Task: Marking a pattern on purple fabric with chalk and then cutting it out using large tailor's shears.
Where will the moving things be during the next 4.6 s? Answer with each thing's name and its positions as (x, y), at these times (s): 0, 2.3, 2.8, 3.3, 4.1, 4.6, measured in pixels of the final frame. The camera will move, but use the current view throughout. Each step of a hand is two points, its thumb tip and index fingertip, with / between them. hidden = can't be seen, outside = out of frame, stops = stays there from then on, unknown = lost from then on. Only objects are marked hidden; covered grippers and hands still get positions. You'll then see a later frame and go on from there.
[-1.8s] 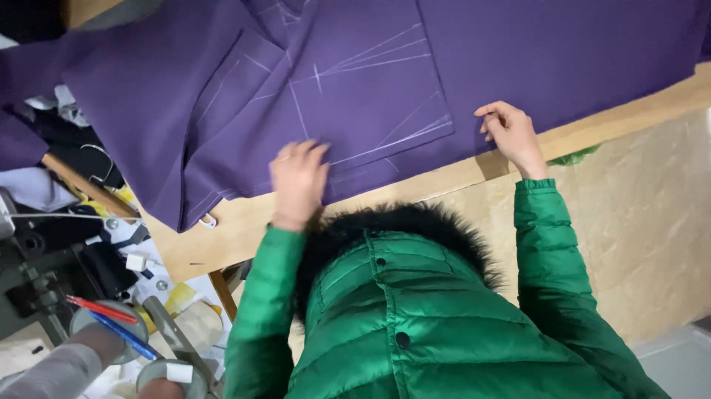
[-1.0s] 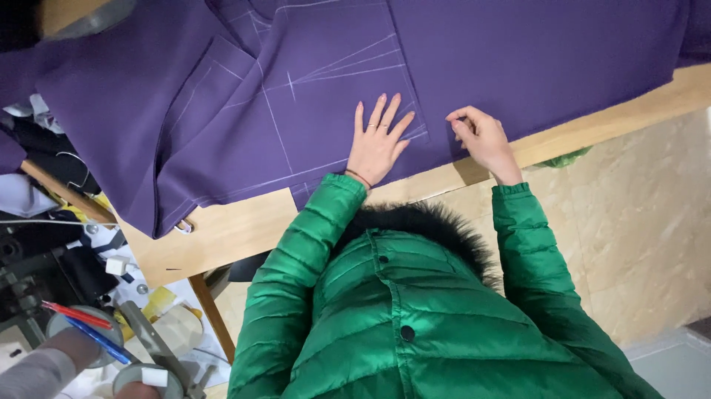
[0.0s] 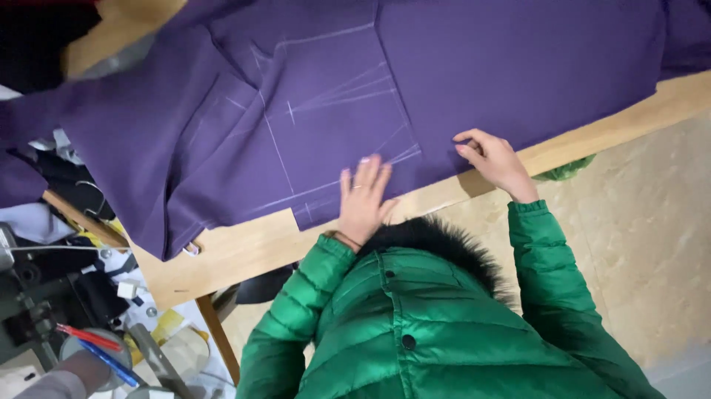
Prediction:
large black tailor's shears: hidden hidden outside (440, 161) (508, 124) (525, 120)
left hand: (400, 200)/(393, 167) (472, 144)/(432, 132) (468, 148)/(427, 135) (484, 121)/(469, 116) (484, 152)/(457, 141) (453, 165)/(423, 165)

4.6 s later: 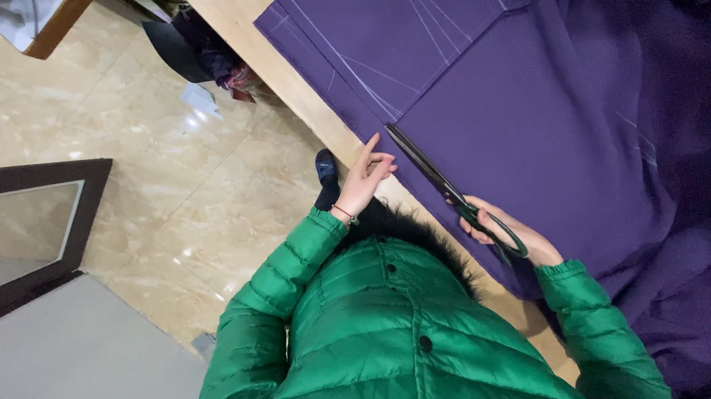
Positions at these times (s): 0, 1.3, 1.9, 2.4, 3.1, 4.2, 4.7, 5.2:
large black tailor's shears: (455, 197) (458, 190) (457, 190) (455, 187) (453, 186) (475, 193) (472, 197) (465, 192)
left hand: (388, 160)/(376, 135) (397, 163)/(383, 130) (397, 162)/(383, 128) (397, 162)/(383, 128) (396, 161)/(382, 128) (375, 99)/(373, 103) (375, 89)/(367, 97) (350, 44)/(355, 46)
right hand: (480, 206)/(448, 202) (478, 194)/(448, 190) (469, 202)/(454, 188) (467, 199)/(453, 187) (462, 195)/(448, 188) (502, 203)/(469, 198) (495, 213)/(466, 199) (485, 203)/(453, 190)

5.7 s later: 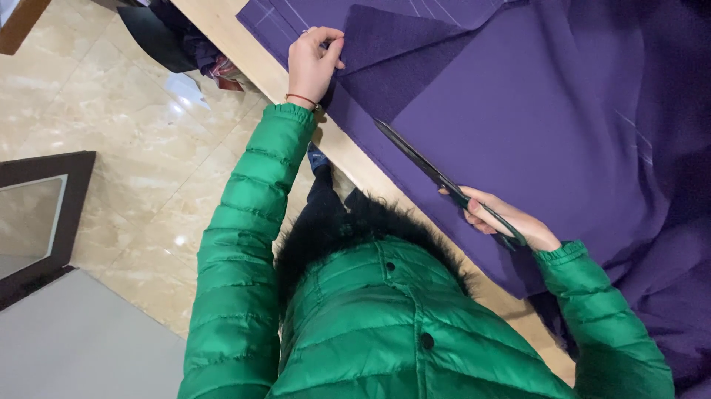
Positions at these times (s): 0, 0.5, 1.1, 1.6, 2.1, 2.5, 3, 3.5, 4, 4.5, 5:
large black tailor's shears: (452, 190) (454, 200) (460, 203) (461, 201) (457, 195) (445, 191) (445, 192) (505, 172) (607, 52) (599, 37) (578, 41)
chalk-marked purple fabric piece: (378, 24) (378, 26) (370, 34) (370, 34) (370, 34) (370, 34) (370, 34) (370, 34) (370, 34) (370, 34) outside
left hand: (339, 40)/(345, 40) (353, 55)/(356, 59) (367, 161)/(374, 154) (376, 159)/(380, 142) (378, 152)/(371, 122) (377, 153)/(371, 122) (376, 152)/(370, 123) (400, 194)/(396, 182) (308, 90)/(310, 82) outside outside
right hand: (469, 202)/(441, 191) (460, 216)/(444, 200) (485, 218)/(452, 202) (487, 204)/(452, 202) (480, 200)/(446, 195) (467, 197)/(440, 187) (464, 199)/(442, 190) (517, 178)/(493, 176) (574, 84)/(623, 71) (582, 88)/(612, 72) (460, 28)/(465, 31)

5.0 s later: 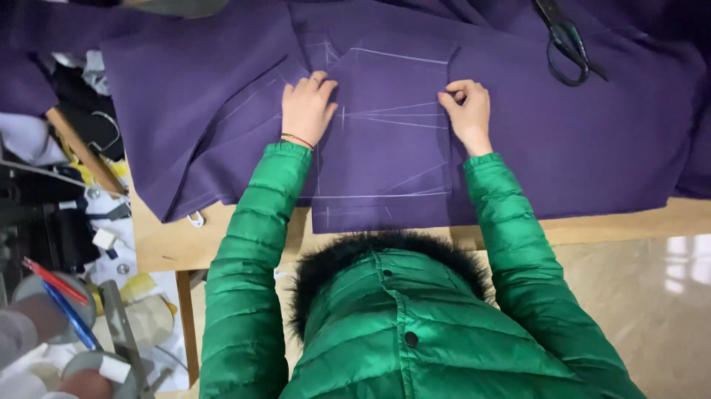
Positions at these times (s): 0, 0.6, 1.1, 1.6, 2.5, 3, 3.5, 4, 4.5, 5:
chalk-marked purple fabric piece: (309, 116) (307, 116) (301, 119) (308, 124) (308, 129) (307, 133) (309, 130) stops
left hand: (334, 106)/(332, 80) (312, 143)/(309, 130) (297, 182)/(288, 174) (294, 178)/(278, 168) (275, 197)/(267, 175) (240, 193)/(246, 187) (235, 197)/(238, 193) (235, 194)/(234, 194) (237, 197)/(239, 192) (241, 200)/(239, 198)
right hand: (441, 93)/(446, 92) (438, 99)/(449, 93) (448, 86)/(455, 93) (445, 94)/(452, 92) (439, 172)/(456, 165) (445, 163)/(457, 151) (451, 161)/(457, 170) (452, 158)/(458, 164) (448, 173)/(454, 167) (451, 165)/(455, 167)

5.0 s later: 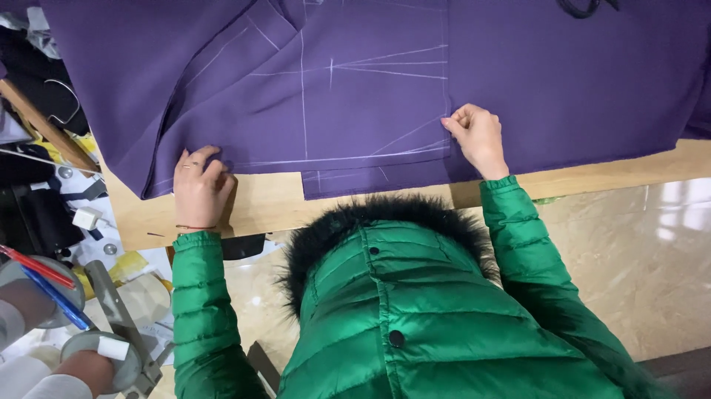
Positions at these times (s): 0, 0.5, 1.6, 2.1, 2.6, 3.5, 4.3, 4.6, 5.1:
left hand: (225, 173)/(222, 171) (353, 136)/(361, 128) (366, 126)/(358, 73) (391, 143)/(389, 97) (380, 179)/(384, 157) (376, 164)/(378, 162) (381, 167)/(379, 167) (380, 172)/(379, 164) (271, 174)/(263, 159)
right hand: (447, 122)/(452, 124) (378, 145)/(386, 116) (420, 70)/(448, 38) (463, 85)/(461, 65) (440, 152)/(422, 146) (449, 147)/(452, 148) (449, 148)/(454, 154) (450, 146)/(456, 149) (422, 146)/(430, 115)

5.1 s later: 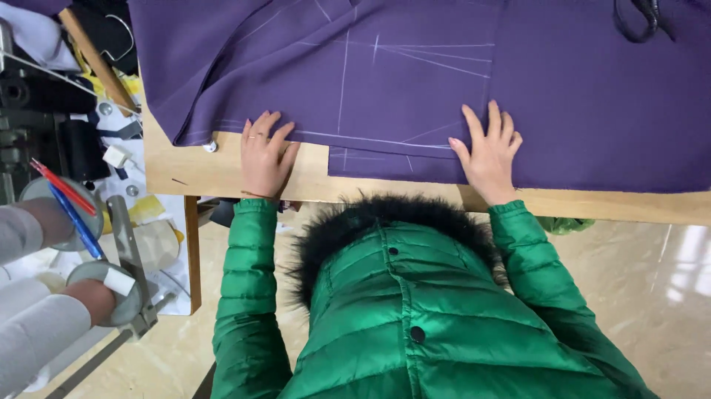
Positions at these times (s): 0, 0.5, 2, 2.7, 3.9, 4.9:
chalk-marked purple fabric piece: (331, 64) (331, 64) (331, 64) (329, 62) (320, 74) (326, 77)
left hand: (299, 142)/(294, 125) (317, 143)/(314, 138) (258, 125)/(239, 111) (235, 102)/(234, 101) (225, 116)/(226, 105) (236, 122)/(236, 112)
right hand: (452, 139)/(466, 109) (418, 159)/(417, 147) (501, 143)/(501, 140) (496, 36)/(502, 23) (476, 23)/(485, 27) (488, 28)/(498, 31)

